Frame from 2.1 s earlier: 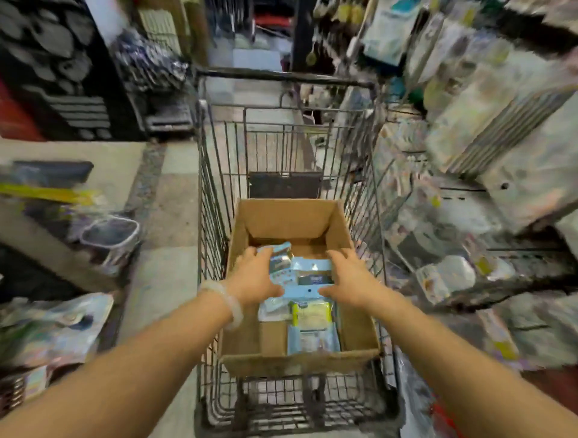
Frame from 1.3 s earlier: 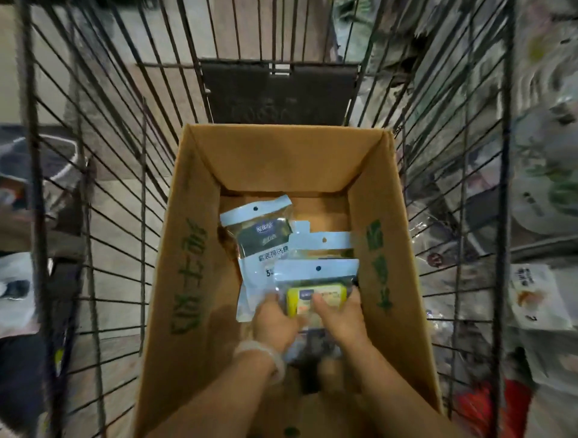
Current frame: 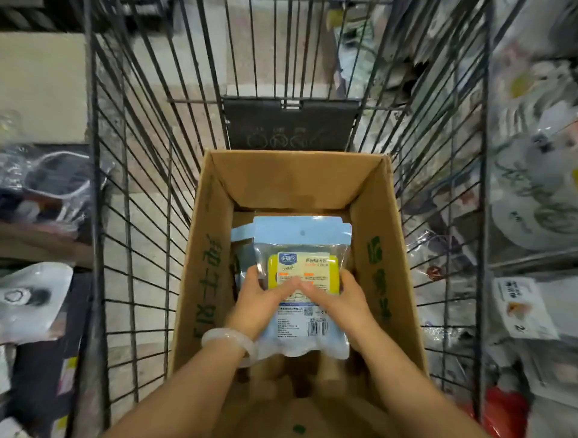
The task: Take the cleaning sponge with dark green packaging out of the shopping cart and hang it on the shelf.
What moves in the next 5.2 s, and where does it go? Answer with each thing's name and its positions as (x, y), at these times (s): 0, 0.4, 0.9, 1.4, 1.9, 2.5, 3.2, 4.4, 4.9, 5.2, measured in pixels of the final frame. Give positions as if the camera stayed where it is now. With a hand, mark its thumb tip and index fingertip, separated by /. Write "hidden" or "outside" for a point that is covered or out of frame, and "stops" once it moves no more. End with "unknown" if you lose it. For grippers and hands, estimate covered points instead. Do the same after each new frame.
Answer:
light blue sponge pack, yellow back: (302, 285) (400, 279) hidden hidden hidden hidden hidden hidden hidden hidden
light blue pack of dark green sponges: (298, 289) (362, 241) hidden hidden hidden hidden hidden hidden hidden hidden
left hand: (300, 282)/(283, 267) (376, 262)/(340, 208) unknown
right hand: (299, 287)/(317, 271) (388, 273)/(416, 250) unknown

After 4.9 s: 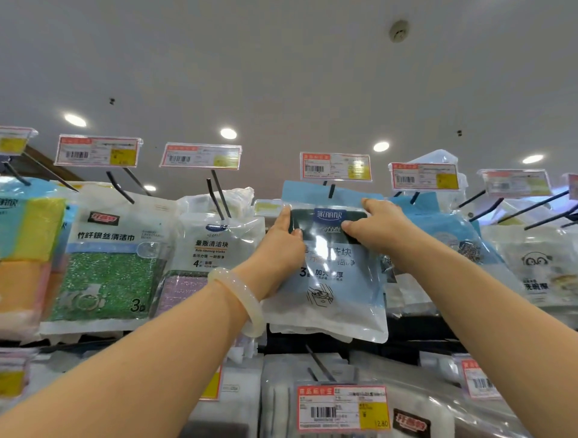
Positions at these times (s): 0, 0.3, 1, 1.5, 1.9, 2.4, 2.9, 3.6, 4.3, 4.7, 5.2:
light blue pack of dark green sponges: (330, 260) (324, 268) (316, 273) hidden hidden hidden hidden hidden hidden (329, 266) (329, 266)
left hand: (297, 230)/(290, 201) (296, 246)/(284, 216) (274, 318)/(269, 259) outside unknown
right hand: (344, 223)/(351, 213) (330, 257)/(335, 233) (284, 288)/(278, 269) outside unknown

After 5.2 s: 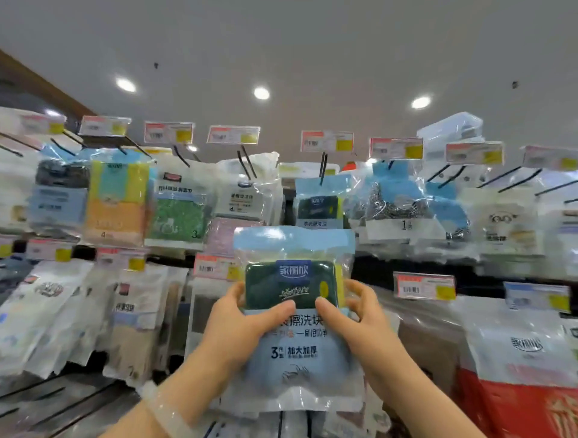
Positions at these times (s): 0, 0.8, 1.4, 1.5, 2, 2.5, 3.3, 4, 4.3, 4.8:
light blue pack of dark green sponges: (294, 321) (256, 251) (258, 232) (270, 231) (258, 216) (249, 226) (249, 227) (244, 223) (244, 223) (250, 229)
light blue pack of dark green sponges: (305, 318) (322, 246) (330, 224) (313, 236) (294, 221) (329, 214) (329, 208) (324, 209) (329, 205) (315, 219)
left hand: (296, 314)/(274, 288) (253, 245)/(252, 231) (251, 226)/(260, 218) (260, 229)/(275, 219) (242, 210)/(256, 209) (245, 211)/(250, 206) (243, 212)/(252, 208) (238, 210)/(248, 214) (239, 210)/(247, 209) (244, 216)/(253, 215)
right hand: (315, 309)/(334, 281) (318, 239)/(319, 232) (319, 217)/(339, 196) (313, 227)/(317, 221) (299, 230)/(299, 225) (330, 210)/(347, 188) (331, 197)/(349, 175) (330, 195)/(349, 169) (334, 191)/(352, 170) (310, 206)/(314, 197)

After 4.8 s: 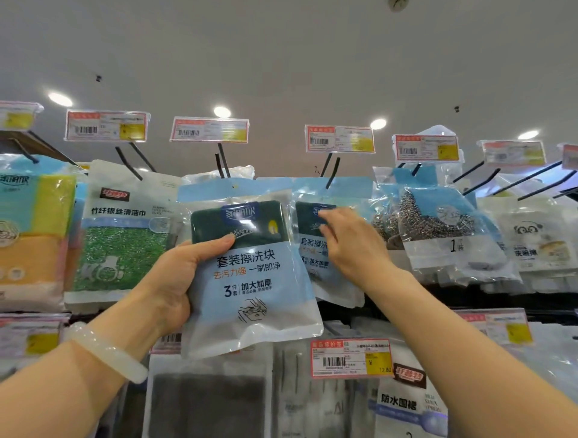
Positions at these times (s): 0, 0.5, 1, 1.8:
light blue pack of dark green sponges: (248, 266) (308, 253) (343, 230) (337, 239)
left hand: (235, 247)/(246, 243) (306, 238)/(278, 221) (342, 213)/(312, 166) (327, 230)/(303, 188)
right hand: (322, 225)/(323, 214) (338, 221)/(353, 172) (356, 200)/(366, 171) (332, 246)/(338, 200)

